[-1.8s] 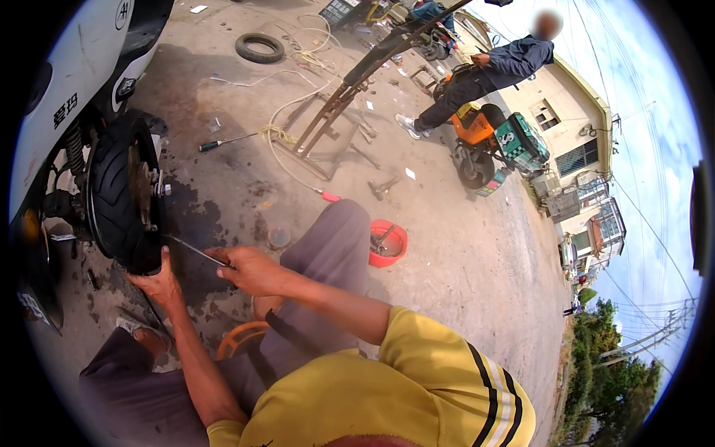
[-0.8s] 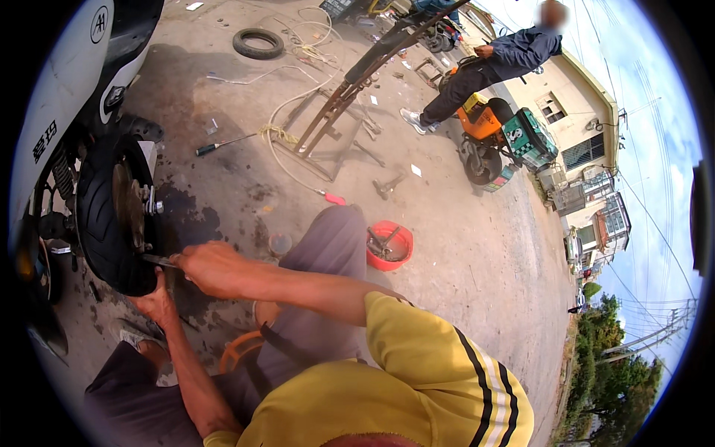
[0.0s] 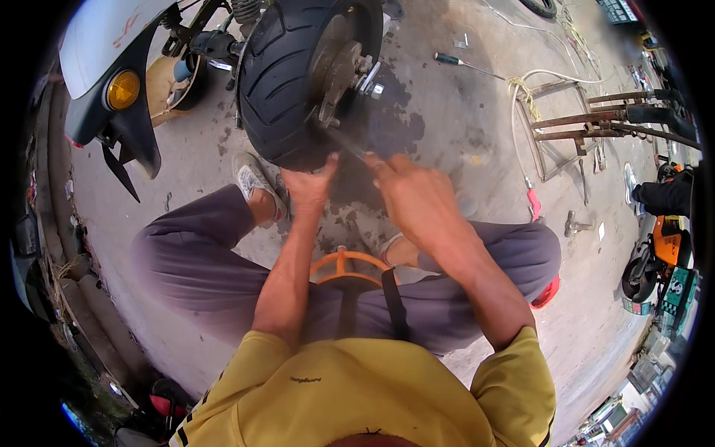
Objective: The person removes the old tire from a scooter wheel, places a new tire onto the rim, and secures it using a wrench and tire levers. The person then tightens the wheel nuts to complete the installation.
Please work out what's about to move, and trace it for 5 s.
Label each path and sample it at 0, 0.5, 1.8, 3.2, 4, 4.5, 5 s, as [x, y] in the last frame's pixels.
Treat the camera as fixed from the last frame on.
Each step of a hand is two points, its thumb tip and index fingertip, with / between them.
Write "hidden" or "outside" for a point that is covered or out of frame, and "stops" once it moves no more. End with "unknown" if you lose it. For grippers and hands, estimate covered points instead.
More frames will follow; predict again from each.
black scooter tire on wheel: [299, 80] [296, 85] [298, 71] [301, 65] [294, 80] stops
flat steel tire lever: [353, 146] [350, 140] hidden [404, 176] [398, 186] [362, 134] hidden
left hand: [338, 155]/[301, 135] [333, 159]/[311, 138] [336, 149]/[305, 130] [334, 149]/[289, 133] [330, 155]/[292, 138] [326, 158]/[315, 148] [326, 173]/[323, 152]
right hand: [386, 183]/[375, 157] [377, 177]/[368, 148] [366, 156]/[342, 143] [416, 183]/[417, 165] [431, 224]/[421, 192] [413, 178]/[393, 137] [375, 156]/[372, 153]

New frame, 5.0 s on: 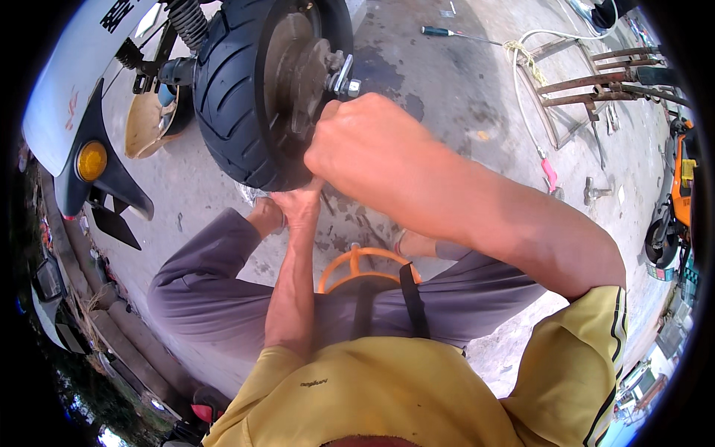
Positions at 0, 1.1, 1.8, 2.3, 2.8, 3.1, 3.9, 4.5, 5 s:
black scooter tire on wheel: [266, 92] [268, 85] [265, 84] [266, 92] [263, 95] [258, 101] [245, 110] [235, 126] [244, 131]
flat steel tire lever: hidden hidden hidden [335, 129] [358, 151] [356, 157] [344, 119] [353, 164] [350, 175]
left hand: [321, 178]/[315, 156] [319, 170]/[301, 148] [319, 164]/[284, 143] [296, 179]/[212, 152] [269, 188]/[224, 145] [257, 196]/[225, 152] [241, 197]/[235, 166] [217, 231]/[226, 181] [210, 266]/[227, 186]
right hand: [357, 165]/[354, 163] [354, 156]/[346, 153] [355, 116]/[351, 115] [364, 139]/[356, 125] [369, 163]/[378, 148] [370, 170]/[377, 156] [373, 119]/[376, 114] [368, 176]/[376, 164] [370, 188]/[377, 183]

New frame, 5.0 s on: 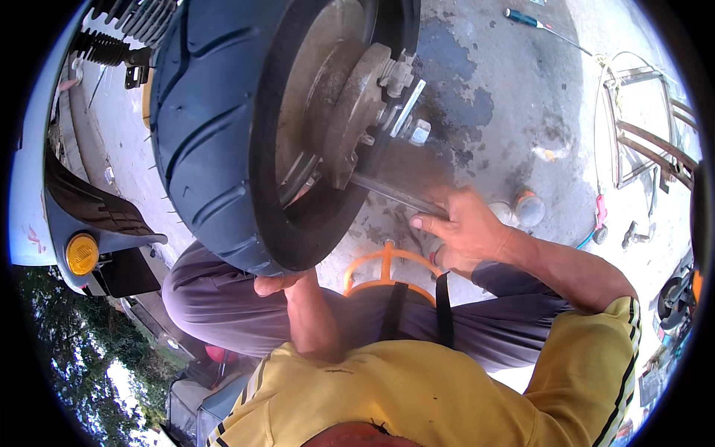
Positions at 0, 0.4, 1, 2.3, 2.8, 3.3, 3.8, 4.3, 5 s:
black scooter tire on wheel: [268, 132] [285, 106] [296, 95] [258, 130] [259, 129] [257, 125] [252, 140] [257, 130] [265, 135]
flat steel tire lever: [397, 196] [402, 180] [378, 181] [400, 181] [389, 173] [405, 191] [397, 210] [402, 185] [389, 209]
left hand: [232, 293]/[247, 206] [320, 265]/[214, 193] [357, 199]/[313, 171] [359, 206]/[341, 189] [359, 208]/[345, 196] [289, 247]/[276, 206] [266, 269]/[247, 207] [273, 263]/[246, 202] [260, 262]/[257, 204]
right hand: [417, 222]/[425, 206] [432, 186]/[453, 175] [442, 178]/[443, 174] [477, 182]/[479, 172] [468, 171]/[473, 167] [431, 207]/[436, 189] [414, 232]/[425, 225] [416, 201]/[428, 186] [406, 231]/[415, 214]

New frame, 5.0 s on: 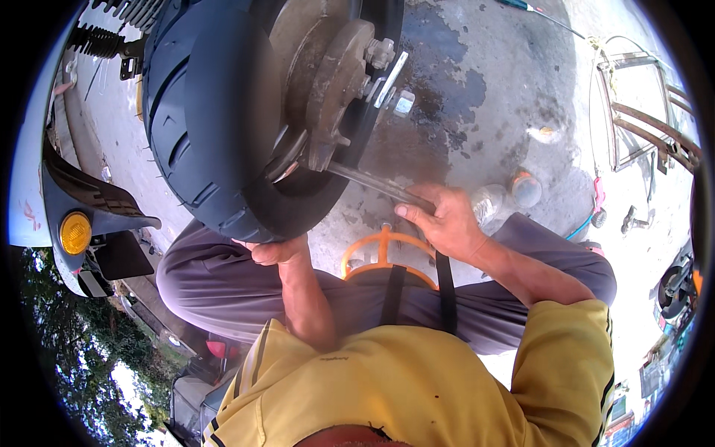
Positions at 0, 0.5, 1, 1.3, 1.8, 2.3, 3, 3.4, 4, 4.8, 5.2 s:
black scooter tire on wheel: [255, 117] [253, 117] [258, 119] [258, 122] [253, 104] [272, 79] [238, 161] stops
flat steel tire lever: [380, 187] [377, 189] [371, 196] [365, 205] [350, 201] [408, 189] [462, 152] [446, 134] stops
tan plastic parts tub: [155, 91] [155, 91] [155, 91] [155, 91] [155, 91] [155, 91] [155, 91] [155, 91] [155, 91] [154, 91] [172, 132]
left hand: [252, 242]/[250, 186] [236, 257]/[246, 181] [267, 222]/[247, 194] [239, 231]/[238, 190] [242, 210]/[184, 174] [306, 179]/[224, 164] [308, 225]/[301, 207] [279, 354]/[265, 345] [161, 393]/[139, 399] [188, 93]/[179, 82] [239, 114]/[233, 115]
right hand: [400, 210]/[409, 194] [396, 214]/[410, 215] [389, 223]/[398, 213] [383, 227]/[391, 214] [358, 229]/[359, 222] [407, 209]/[411, 191] [455, 148]/[473, 128] [429, 162]/[442, 140] [416, 188]/[425, 174] [446, 220]/[451, 208] [450, 222]/[454, 210]

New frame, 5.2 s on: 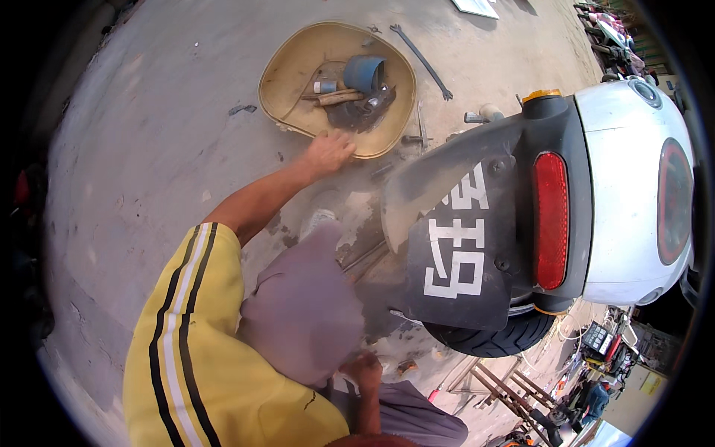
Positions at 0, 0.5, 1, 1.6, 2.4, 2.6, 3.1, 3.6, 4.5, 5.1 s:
black scooter tire on wheel: [492, 335] [492, 335] [492, 335] [492, 335] [492, 335] [492, 335] [492, 335] [492, 335] [497, 305] [508, 324]
flat steel tire lever: [404, 317] [404, 317] [404, 317] [404, 317] [404, 317] [404, 317] [404, 317] [404, 317] [404, 317] [419, 322]
tan plastic parts tub: [337, 91] [293, 149] stops
small dark metal pliers: hidden hidden hidden hidden hidden [267, 128] [235, 129] [373, 445] [411, 341] hidden
left hand: [350, 159]/[346, 151] [319, 157]/[315, 150] [283, 168]/[285, 159] [277, 150]/[279, 141] [289, 140]/[280, 138] [266, 126]/[264, 130] [236, 112]/[238, 120] [374, 444]/[341, 433] [427, 315]/[454, 268] [460, 324]/[492, 274]
right hand: [354, 360]/[359, 354] [362, 354]/[362, 352] [362, 356]/[362, 352] [359, 355]/[362, 348] [363, 356]/[365, 351] [365, 350]/[363, 347] [373, 345]/[382, 337] [399, 434]/[427, 404] [418, 339]/[417, 336] [400, 312]/[408, 310]

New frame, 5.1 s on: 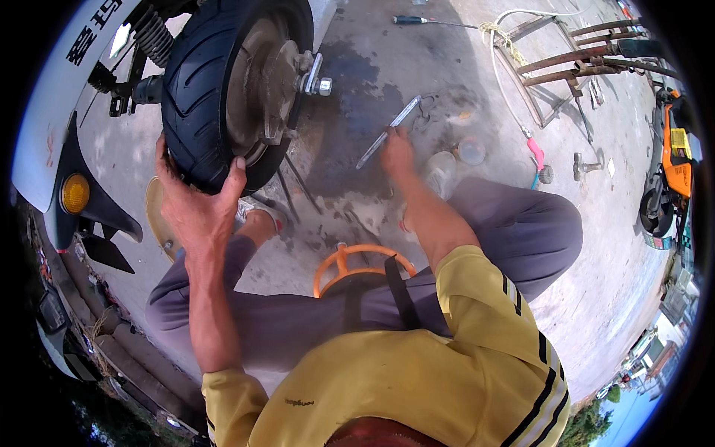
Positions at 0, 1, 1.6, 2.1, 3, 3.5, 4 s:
black scooter tire on wheel: [229, 95] [228, 87] [223, 94] [235, 82] [235, 84] [229, 92] [225, 84]
flat steel tire lever: [389, 132] [403, 108] [295, 148] [337, 117] [300, 149] [274, 144] [246, 246]
left hand: [241, 158]/[164, 138] [261, 171]/[168, 145] [226, 147]/[150, 118] [256, 167]/[175, 147] [256, 155]/[172, 144] [216, 148]/[149, 125] [214, 137]/[149, 116]
right hand: [382, 144]/[386, 132] [395, 121]/[390, 126] [327, 169]/[329, 158] [352, 159]/[348, 152] [334, 184]/[332, 172] [316, 180]/[313, 162] [230, 263]/[212, 241]

